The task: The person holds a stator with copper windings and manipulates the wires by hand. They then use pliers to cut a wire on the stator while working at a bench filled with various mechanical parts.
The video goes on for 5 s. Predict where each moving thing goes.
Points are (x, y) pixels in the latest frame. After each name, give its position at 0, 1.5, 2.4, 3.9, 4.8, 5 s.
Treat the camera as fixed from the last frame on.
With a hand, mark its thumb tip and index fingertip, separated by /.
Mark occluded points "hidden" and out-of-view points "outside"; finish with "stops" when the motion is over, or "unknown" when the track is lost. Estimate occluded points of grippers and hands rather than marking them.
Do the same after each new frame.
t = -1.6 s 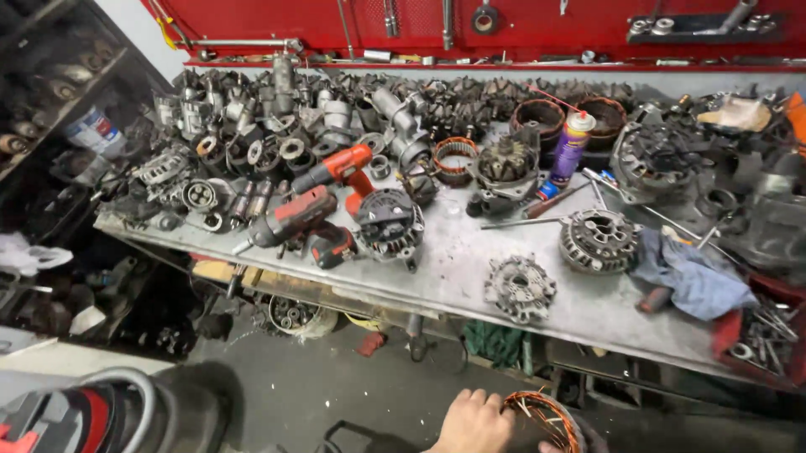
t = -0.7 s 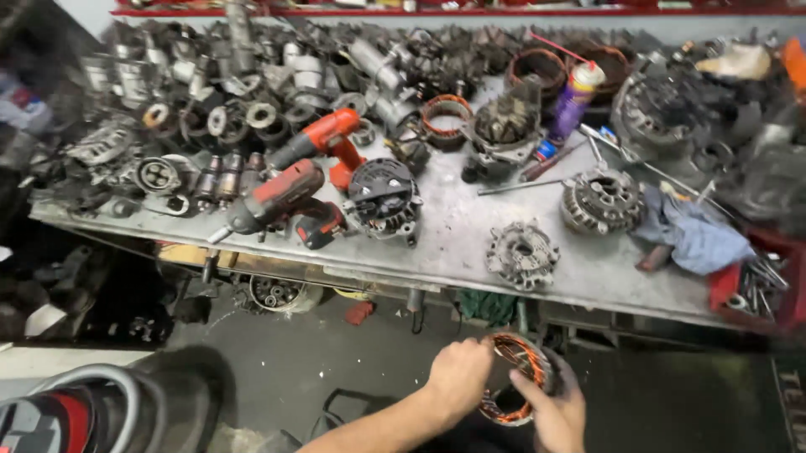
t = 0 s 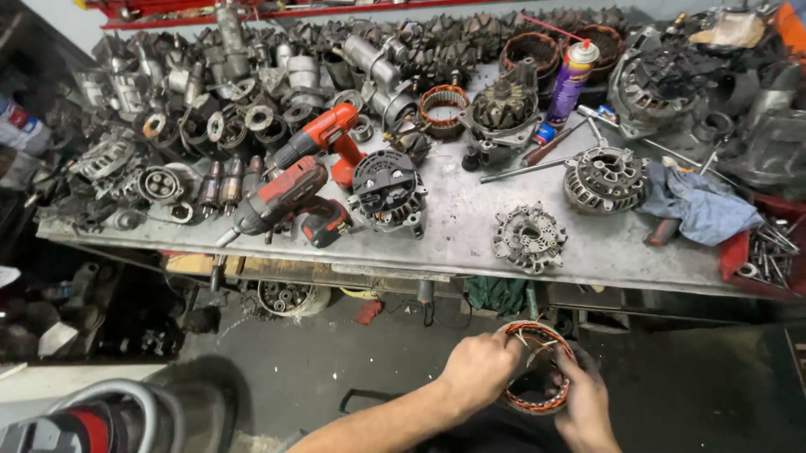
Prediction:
stator ring with copper windings: (534, 367) (545, 352) (548, 368) (540, 376) (546, 377) (539, 378)
left hand: (499, 365)/(503, 352) (510, 362)/(500, 343) (517, 368)/(513, 356) (497, 325)/(501, 332) (529, 350)/(514, 358) (524, 345)/(516, 368)
right hand: (561, 349)/(563, 341) (558, 349)/(583, 334) (575, 373)/(578, 360) (563, 381)/(559, 368) (575, 381)/(576, 362) (568, 379)/(573, 357)

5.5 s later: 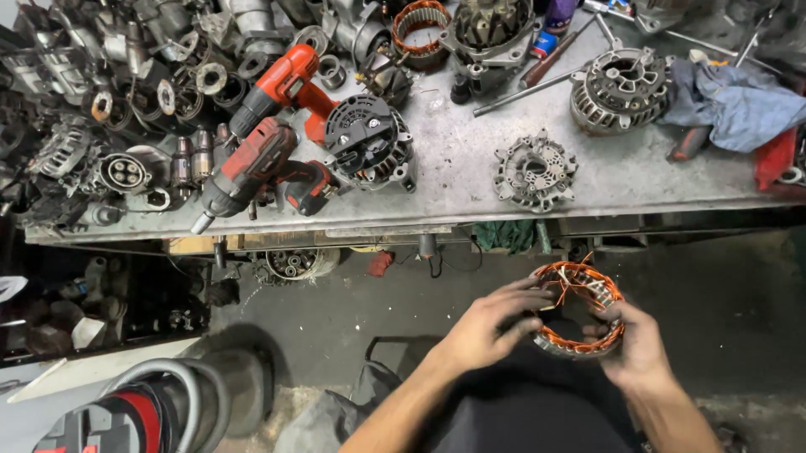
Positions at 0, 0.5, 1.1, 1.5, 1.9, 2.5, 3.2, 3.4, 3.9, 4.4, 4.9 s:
stator ring with copper windings: (577, 310) (575, 313) (573, 314) (566, 316) (550, 314) (541, 323) (539, 308) (527, 309) (520, 308) (524, 309) (528, 310)
left hand: (539, 326)/(544, 300) (535, 333)/(536, 324) (528, 321)/(535, 311) (526, 320)/(534, 311) (512, 311)/(525, 309) (489, 300)/(497, 317) (526, 297)/(542, 286) (529, 305)/(534, 282) (542, 311)/(540, 295) (548, 314)/(541, 295) (555, 319)/(548, 302)
right hand: (604, 313)/(599, 302) (610, 317)/(614, 288) (610, 318)/(605, 293) (602, 315)/(596, 298) (580, 311)/(575, 306) (567, 315)/(558, 311) (573, 307)/(550, 299) (582, 299)/(577, 287) (578, 303)/(572, 296) (572, 304)/(567, 297) (579, 306)/(570, 309)

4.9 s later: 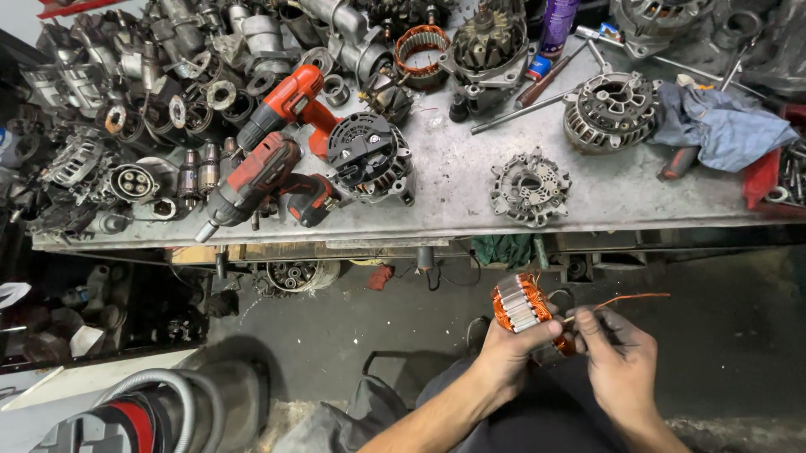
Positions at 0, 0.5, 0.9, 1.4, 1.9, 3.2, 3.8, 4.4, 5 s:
stator ring with copper windings: (530, 317) (537, 327) (533, 327) (534, 323) (526, 317) (513, 310) (525, 312) (525, 324) (528, 330)
left hand: (556, 327)/(549, 309) (549, 320)/(552, 310) (545, 316)/(549, 312) (556, 322)/(555, 313) (550, 332)/(545, 314) (537, 327)/(530, 301) (543, 337)/(545, 328) (530, 339)/(544, 334) (540, 345)/(548, 343)
right hand: (581, 315)/(572, 317) (572, 319)/(567, 317) (560, 320)/(560, 317) (577, 320)/(570, 315) (576, 321)/(573, 312) (620, 296)/(597, 292) (592, 308)/(580, 294) (559, 319)/(555, 307) (564, 318)/(564, 299)

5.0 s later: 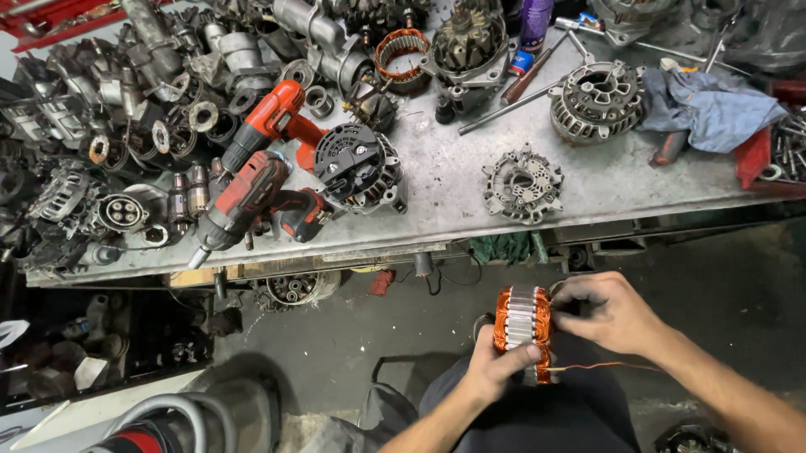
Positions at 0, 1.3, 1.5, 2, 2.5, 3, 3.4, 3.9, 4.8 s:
stator ring with copper windings: (523, 333) (502, 330) (500, 332) (504, 347) (522, 357) (520, 359) (526, 353) (523, 351) (523, 342)
left hand: (536, 349)/(544, 345) (529, 371)/(520, 360) (526, 377)/(515, 369) (514, 369)/(515, 344) (485, 341)/(502, 343) (492, 347)/(510, 336) (507, 348)/(531, 321) (508, 337)/(529, 333) (524, 335)/(527, 324)
right hand: (559, 319)/(556, 299) (594, 343)/(590, 339) (610, 339)/(614, 346) (656, 311)/(646, 318) (561, 350)/(521, 325) (555, 354)/(529, 331) (559, 356)/(535, 324) (552, 368)/(536, 320) (563, 373)/(558, 343)

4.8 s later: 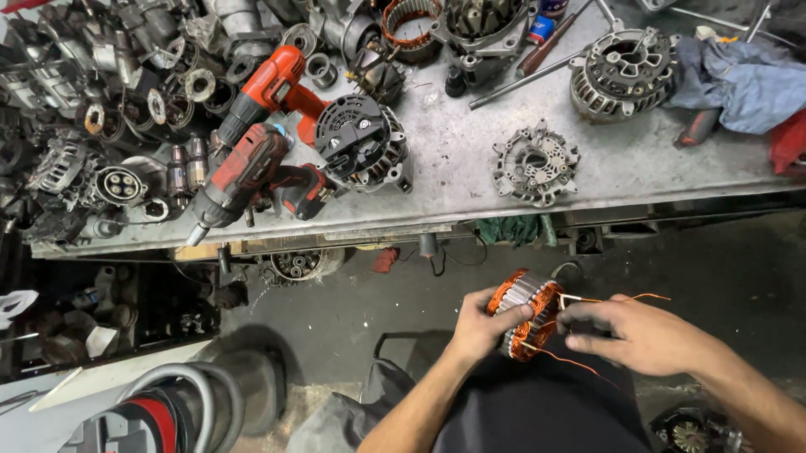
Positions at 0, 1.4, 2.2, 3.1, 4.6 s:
stator ring with copper windings: (525, 315) (548, 300) (554, 307) (549, 311) (561, 315)
left hand: (527, 308)/(531, 296) (495, 258)/(521, 272) (525, 262)/(530, 264) (516, 239)/(525, 247) (505, 275)/(518, 257)
right hand: (565, 346)/(561, 316) (570, 285)/(552, 271) (582, 279)/(566, 278) (574, 286)/(561, 285) (587, 290)/(573, 292)

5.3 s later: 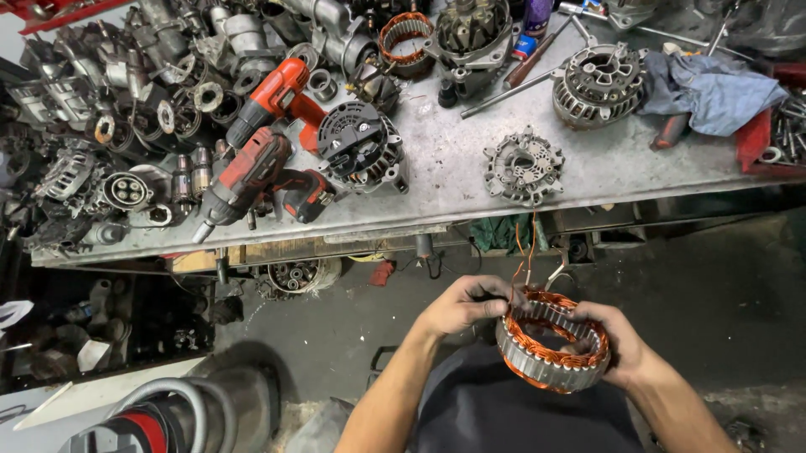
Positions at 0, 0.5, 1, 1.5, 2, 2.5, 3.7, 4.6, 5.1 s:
stator ring with copper windings: (553, 341) (554, 349) (559, 352) (551, 377) (554, 372) (555, 370) (550, 367) (558, 367) (565, 369)
left hand: (507, 311)/(517, 307) (512, 327)/(518, 312) (502, 263)/(521, 254) (522, 322)/(556, 308) (527, 263)/(543, 256) (537, 299)/(555, 273) (509, 235)/(523, 262) (538, 280)/(555, 257) (542, 291)/(558, 301)
right hand: (577, 311)/(561, 316) (574, 317)/(565, 323) (575, 316)/(566, 318) (560, 334)/(557, 344) (562, 334)/(545, 326) (562, 333)/(540, 335) (558, 336)/(533, 333) (573, 336)/(563, 331) (589, 334)/(583, 323)

